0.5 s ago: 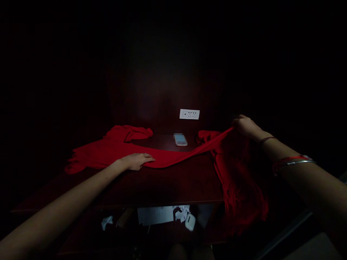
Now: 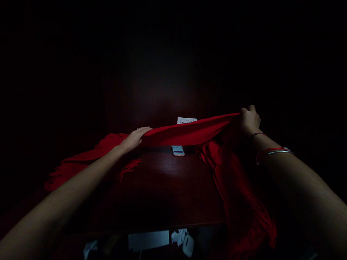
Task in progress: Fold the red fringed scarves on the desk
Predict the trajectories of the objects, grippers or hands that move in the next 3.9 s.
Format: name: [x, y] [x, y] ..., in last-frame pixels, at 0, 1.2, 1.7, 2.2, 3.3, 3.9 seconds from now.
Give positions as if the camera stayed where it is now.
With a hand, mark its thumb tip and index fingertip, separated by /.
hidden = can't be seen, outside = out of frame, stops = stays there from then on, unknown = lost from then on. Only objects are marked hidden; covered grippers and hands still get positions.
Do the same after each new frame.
red fringed scarf: [176, 135] hidden [162, 167] [163, 166] [168, 168] [175, 168]

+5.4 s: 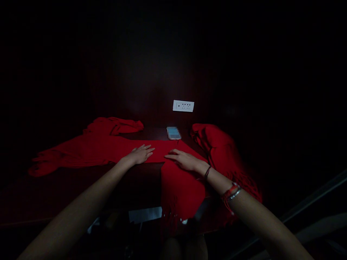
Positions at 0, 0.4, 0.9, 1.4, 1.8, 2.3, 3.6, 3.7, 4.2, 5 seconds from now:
red fringed scarf: [159, 152] [158, 151] [159, 153] [159, 152] [153, 152] [154, 152] [151, 150] [152, 152] [155, 153] [160, 154]
left hand: [153, 153]/[155, 149] [153, 152]/[154, 147] [155, 148]/[152, 152] [161, 165]/[157, 160] [146, 152]/[147, 150] [153, 155]/[158, 148] [155, 159]/[152, 149] [157, 163]/[152, 151] [157, 151]/[156, 149] [169, 142]/[166, 136]
right hand: [175, 160]/[165, 156] [177, 146]/[174, 147] [179, 151]/[178, 147] [184, 148]/[183, 149] [182, 148]/[181, 146] [188, 149]/[186, 146] [173, 149]/[173, 140] [168, 156]/[169, 147] [185, 153]/[189, 148] [195, 149]/[194, 145]

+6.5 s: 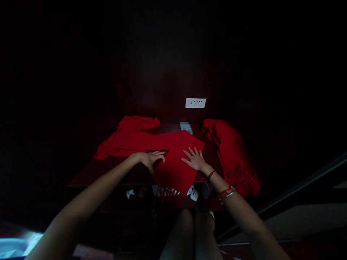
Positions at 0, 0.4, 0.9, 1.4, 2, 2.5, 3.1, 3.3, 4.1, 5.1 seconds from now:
left hand: [152, 176]/[163, 164] [166, 164]/[170, 157] [167, 168]/[168, 159] [170, 166]/[174, 152] [183, 151]/[181, 143] [179, 148]/[177, 142] [179, 145]/[178, 137] [179, 147]/[179, 141] [167, 137]/[167, 134] [121, 138]/[114, 140]
right hand: [182, 159]/[184, 150] [182, 166]/[184, 155] unknown

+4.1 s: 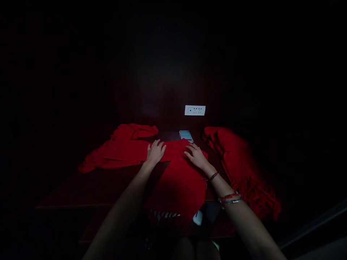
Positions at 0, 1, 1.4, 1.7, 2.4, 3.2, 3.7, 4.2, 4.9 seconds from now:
red fringed scarf: [171, 155] [165, 154] [165, 154] [165, 154] [173, 161] [174, 162] [174, 163] [174, 158] [185, 168]
left hand: [165, 146]/[164, 142] [112, 147]/[104, 150] [115, 151]/[106, 147] [117, 153]/[104, 149] [144, 156]/[145, 140] [155, 145]/[141, 128] [157, 148]/[146, 132] [143, 142]/[138, 133] [175, 154]/[178, 151]
right hand: [185, 151]/[185, 147] [154, 150]/[158, 142] unknown

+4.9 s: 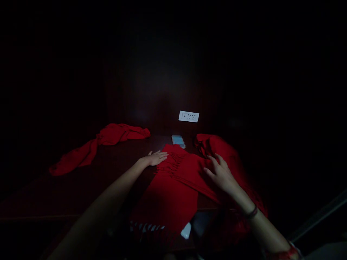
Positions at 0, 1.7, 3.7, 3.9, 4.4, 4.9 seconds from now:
red fringed scarf: [176, 173] [150, 164] [154, 164] [154, 164] [149, 165] [152, 165]
left hand: [166, 158]/[169, 156] [148, 162]/[149, 154] [149, 160]/[151, 152] [149, 159]/[150, 152] [141, 149]/[142, 145] [138, 164]/[143, 153]
right hand: [205, 170]/[208, 158] [199, 164]/[201, 155] unknown

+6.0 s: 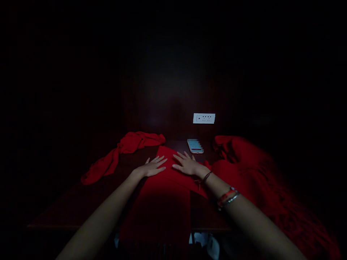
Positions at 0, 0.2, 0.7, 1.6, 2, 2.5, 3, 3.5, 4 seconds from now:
left hand: [166, 168]/[167, 159] [165, 165]/[166, 159] [166, 161]/[164, 154] [166, 162]/[154, 154] unknown
right hand: [174, 166]/[175, 157] [172, 169]/[173, 161] [171, 160]/[172, 153] [160, 154]/[158, 150] [159, 153]/[157, 149] [174, 168]/[174, 160] [178, 173]/[179, 163] unknown

